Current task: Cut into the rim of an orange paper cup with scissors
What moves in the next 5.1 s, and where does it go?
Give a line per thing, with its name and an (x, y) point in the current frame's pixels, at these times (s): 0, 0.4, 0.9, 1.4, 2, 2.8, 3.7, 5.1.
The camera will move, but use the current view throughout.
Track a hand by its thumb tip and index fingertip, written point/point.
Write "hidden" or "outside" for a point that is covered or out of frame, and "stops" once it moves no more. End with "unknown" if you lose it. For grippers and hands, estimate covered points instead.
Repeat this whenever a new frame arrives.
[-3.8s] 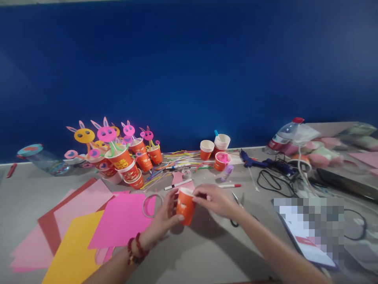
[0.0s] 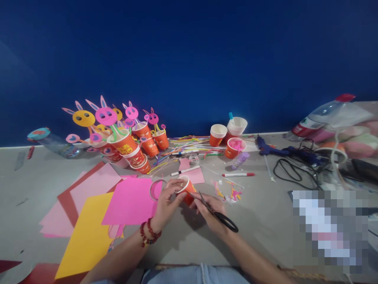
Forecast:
orange paper cup: (187, 190) (187, 190) (179, 186) (183, 188) (183, 191) (183, 186) (182, 192) (185, 186)
black-handled scissors: (214, 212) (214, 211) (213, 207) (217, 217) (214, 221) (215, 202) (221, 213) (224, 210)
right hand: (195, 199)/(188, 198) (195, 198)/(188, 201) (197, 194)/(191, 200) (195, 198)/(190, 202) (194, 197)/(192, 205) (200, 189)/(194, 199) (196, 197)/(192, 205) (199, 192)/(193, 201)

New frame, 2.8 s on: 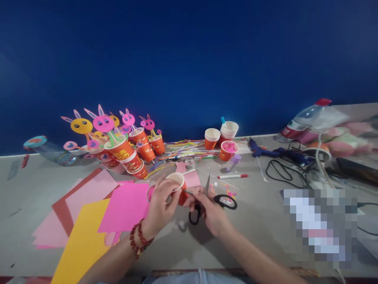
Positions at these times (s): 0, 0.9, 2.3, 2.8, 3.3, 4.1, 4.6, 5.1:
black-handled scissors: (206, 201) (212, 211) (213, 206) (211, 206) (210, 208) (207, 202) (207, 210) (209, 207)
left hand: (179, 191)/(184, 193) (179, 191)/(182, 196) (180, 191)/(182, 193) (179, 191)/(183, 189) (177, 190)/(182, 188) (177, 189)/(183, 186) (179, 189)/(183, 188) (179, 190)/(183, 185)
right hand: (194, 191)/(189, 201) (190, 199)/(187, 207) (192, 193)/(187, 203) (190, 194)/(186, 202) (188, 195)/(183, 199) (187, 191)/(183, 197) (187, 196)/(184, 199) (190, 194)/(185, 195)

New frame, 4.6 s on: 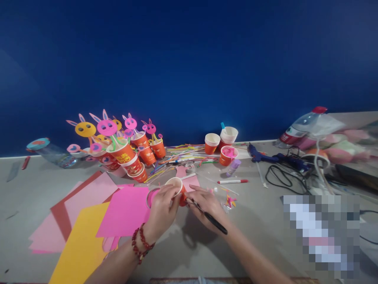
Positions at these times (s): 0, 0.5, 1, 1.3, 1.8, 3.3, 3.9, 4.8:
orange paper cup: (178, 191) (179, 189) (178, 182) (181, 186) (185, 179) (188, 176) (173, 188) hidden
black-handled scissors: (207, 215) (209, 212) (210, 204) (208, 210) (207, 209) (208, 207) (206, 214) (204, 209)
left hand: (179, 193)/(183, 192) (179, 194)/(183, 189) (180, 194)/(184, 194) (181, 193)/(181, 192) (182, 195)/(182, 195) (181, 192)/(181, 189) (179, 195)/(170, 174) unknown
right hand: (187, 200)/(184, 203) (190, 198)/(185, 199) (194, 191)/(190, 201) (190, 195)/(186, 201) (189, 194)/(187, 200) (190, 193)/(190, 201) (186, 205)/(188, 215) (186, 197)/(187, 206)

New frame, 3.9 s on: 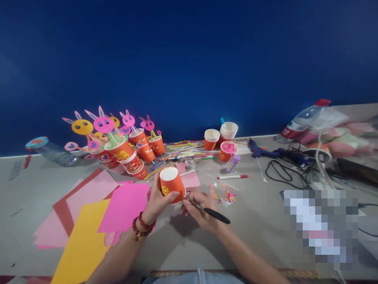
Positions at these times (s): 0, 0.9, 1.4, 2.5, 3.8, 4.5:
orange paper cup: (172, 185) hidden hidden (176, 197) (175, 200) (175, 201)
black-handled scissors: (205, 210) (203, 205) (200, 198) (208, 211) (205, 201) (206, 203)
right hand: (184, 201)/(186, 211) (184, 193)/(186, 202) (186, 189)/(188, 199) (192, 196)/(189, 203) (187, 194)/(193, 200) (188, 194)/(188, 202)

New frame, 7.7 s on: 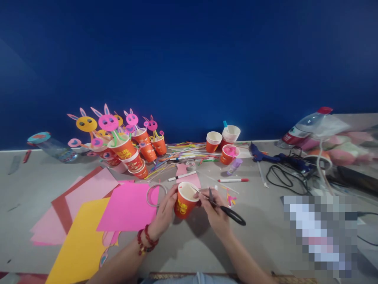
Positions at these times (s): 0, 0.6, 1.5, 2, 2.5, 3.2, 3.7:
orange paper cup: (184, 200) (186, 201) (186, 201) (181, 199) (181, 201) (180, 203) (177, 190)
black-handled scissors: (217, 205) (217, 203) (214, 203) (217, 217) (213, 215) (208, 212) (210, 206)
right hand: (201, 195)/(198, 198) (202, 192)/(199, 193) (198, 195)/(196, 195) (199, 205)/(195, 209) unknown

